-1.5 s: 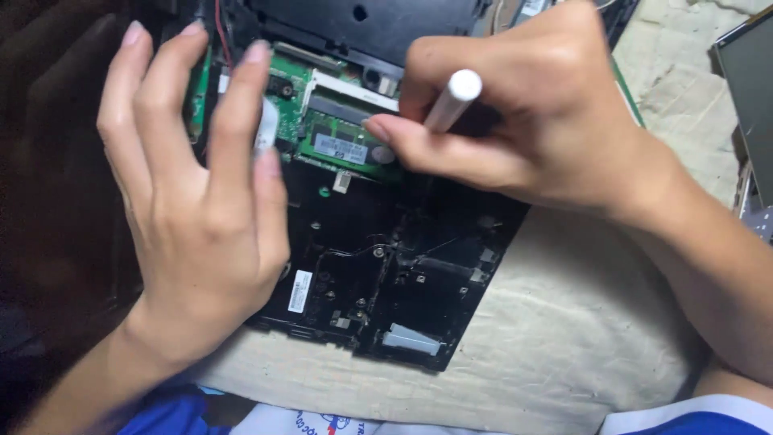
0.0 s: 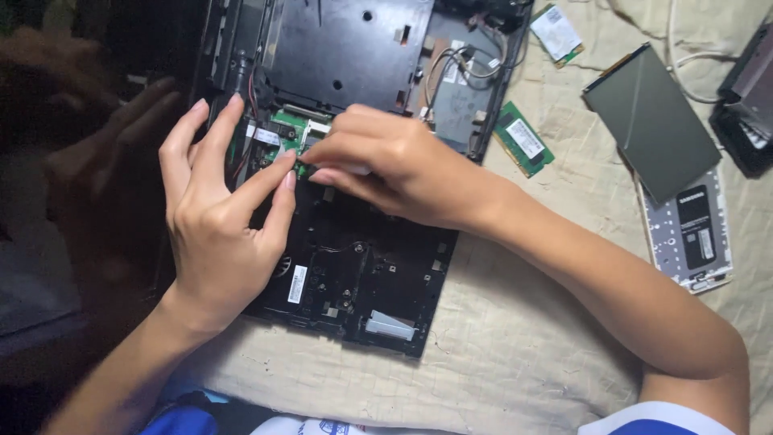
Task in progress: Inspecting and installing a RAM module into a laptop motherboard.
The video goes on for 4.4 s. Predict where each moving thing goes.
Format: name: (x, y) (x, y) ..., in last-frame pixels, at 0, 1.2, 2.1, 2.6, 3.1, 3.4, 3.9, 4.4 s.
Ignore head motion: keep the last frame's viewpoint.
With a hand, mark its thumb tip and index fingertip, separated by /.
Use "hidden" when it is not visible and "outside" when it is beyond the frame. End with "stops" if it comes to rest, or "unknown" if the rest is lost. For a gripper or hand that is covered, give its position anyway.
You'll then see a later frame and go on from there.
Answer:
green RAM module with orange label and round sticker: (309, 167) (339, 157) (402, 167) (384, 153) (386, 150) (388, 147) (394, 154) (395, 158)
small white screwdriver: hidden (389, 226) (554, 223) (544, 221) (543, 220) (547, 214) (556, 209) (558, 198)
left hand: (283, 168)/(296, 155) (325, 201)/(327, 174) (417, 189)/(402, 119) (366, 132)/(387, 107) (365, 131)/(386, 109) (370, 129)/(391, 113) (371, 139)/(391, 123) (371, 143)/(391, 127)
right hand: (315, 173)/(308, 161) (355, 264)/(374, 208) (596, 219)/(525, 231) (589, 216)/(520, 223) (587, 211)/(519, 222) (589, 208)/(520, 217) (596, 204)/(523, 215) (594, 203)/(526, 205)

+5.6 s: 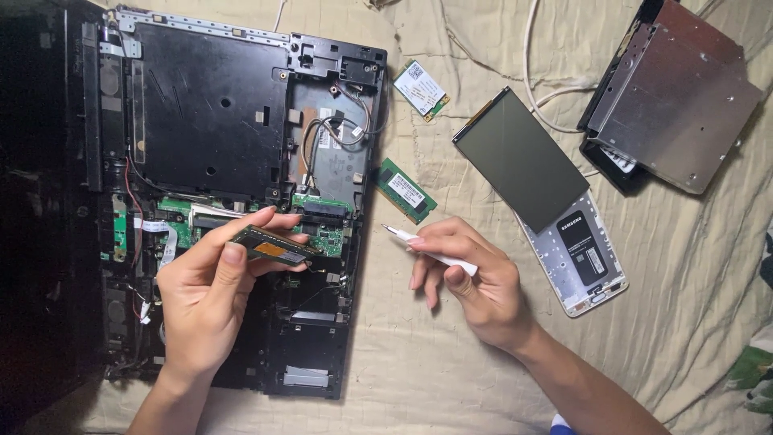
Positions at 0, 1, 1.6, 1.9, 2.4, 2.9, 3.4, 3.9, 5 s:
small white screwdriver: (432, 250) (434, 251) (434, 251) (433, 253) (432, 252) (430, 250) (476, 224) (471, 235) (451, 241)
left hand: (240, 248)/(269, 214) (237, 252)/(268, 217) (238, 253)/(268, 218) (237, 253)/(267, 218) (238, 253)/(270, 220) (235, 254)/(269, 220) (254, 260)/(276, 230) (297, 271)/(272, 219) (306, 267)/(278, 219)
right hand: (453, 270)/(411, 249) (451, 272)/(412, 250) (452, 274)/(413, 251) (452, 275)/(413, 250) (450, 273)/(412, 249) (447, 272)/(413, 247) (455, 221)/(456, 223) (464, 225)/(485, 212) (442, 233)/(464, 226)

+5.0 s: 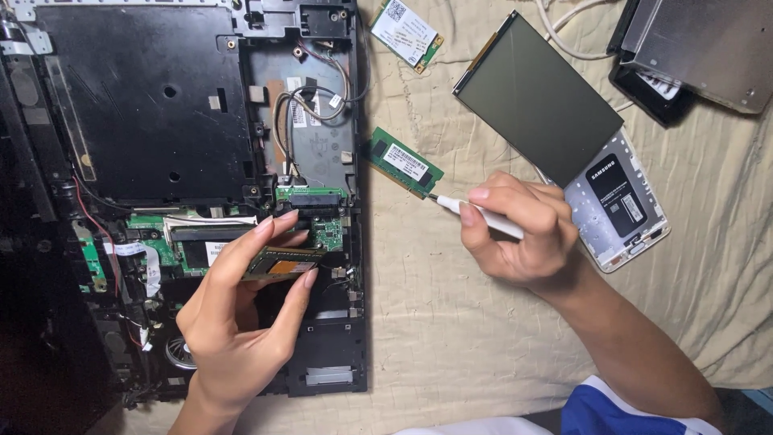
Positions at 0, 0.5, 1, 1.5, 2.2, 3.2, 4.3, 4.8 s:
green RAM module with orange label and round sticker: (285, 263) (293, 262) (295, 266) (352, 336) (189, 322) (202, 340) (201, 287) (189, 283)
green RAM module with white label: (405, 163) (406, 164) (415, 194) stops
small white screwdriver: (477, 215) (456, 218) (514, 211) (489, 197) (459, 181) (335, 204) hidden (243, 339)
left hand: (313, 270)/(270, 224) (315, 271)/(275, 224) (314, 266)/(288, 227) (314, 351)/(365, 314) (165, 353)/(188, 329) (189, 355)/(192, 351) (166, 315)/(192, 299) (127, 323)/(166, 292)
right hand: (464, 206)/(491, 196) (457, 223)/(449, 225) (531, 222)/(516, 221) (529, 261)/(504, 257) (467, 202)/(467, 195) (323, 194)/(325, 199) (223, 306)/(231, 288) (218, 287)/(266, 315)

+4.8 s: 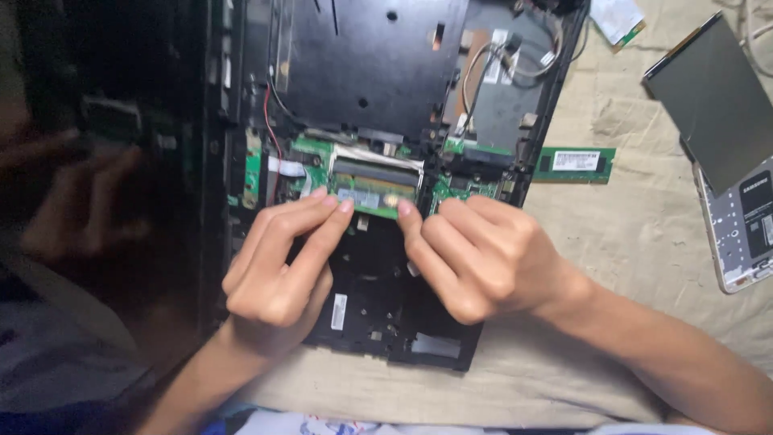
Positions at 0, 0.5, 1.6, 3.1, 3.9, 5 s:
green RAM module with white label: (575, 164) (575, 164) (575, 164) (577, 167) (601, 148) (380, 188)
small white screwdriver: (412, 266) (408, 268) (425, 251) (650, 187) (668, 179) hidden
left hand: (313, 222)/(348, 202) (327, 221)/(348, 198) (382, 248)/(365, 196) (384, 248)/(379, 197) (383, 248)/(378, 199) (374, 250)/(357, 203)
right hand: (400, 207)/(435, 247) (400, 203)/(429, 244) (401, 218)/(408, 211) (628, 188)/(636, 162) (657, 175)/(662, 167) (385, 209)/(388, 194)

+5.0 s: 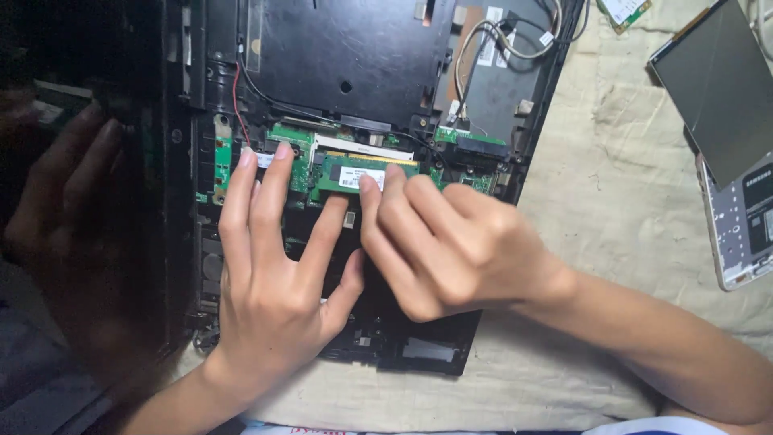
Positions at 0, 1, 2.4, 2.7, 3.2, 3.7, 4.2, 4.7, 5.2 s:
green RAM module with white label: (366, 176) (364, 170) (375, 167) (385, 170) (385, 174) (381, 172) stops
left hand: (359, 245)/(341, 194) (359, 241)/(349, 194) (376, 248)/(354, 182) (376, 249)/(354, 184) (369, 248)/(355, 188) stops
right hand: (370, 199)/(374, 182) (359, 197)/(368, 186) (401, 168)/(405, 187) (410, 175)/(413, 188) (394, 221)/(405, 186) (378, 229)/(399, 188) (383, 225)/(395, 187) (383, 222)/(394, 187) (377, 224)/(391, 188)

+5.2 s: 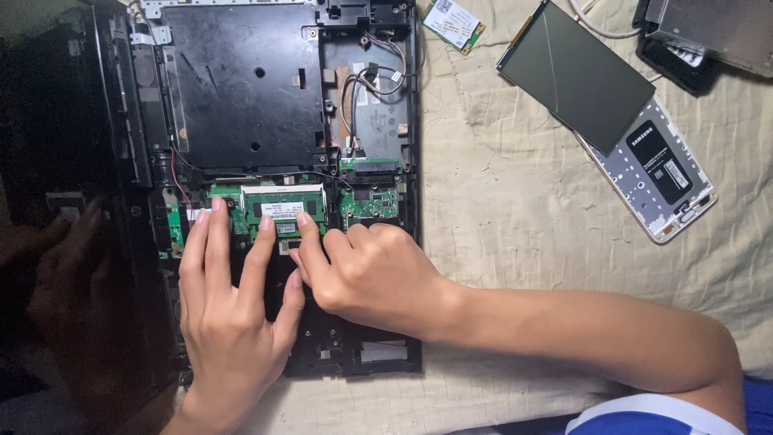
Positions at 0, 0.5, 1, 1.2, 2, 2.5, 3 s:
small white screwdriver: hidden hidden (326, 289) (332, 275) (359, 206) (348, 210) (338, 214)
left hand: (290, 267)/(268, 221) (290, 266)/(264, 216) (295, 264)/(281, 211) (296, 264)/(283, 211) stops
right hand: (294, 247)/(302, 215) (290, 252)/(298, 217) (300, 248)/(299, 212) (301, 248)/(297, 216) (331, 213)/(346, 206) (308, 224)/(337, 204) (287, 224)/(330, 205)

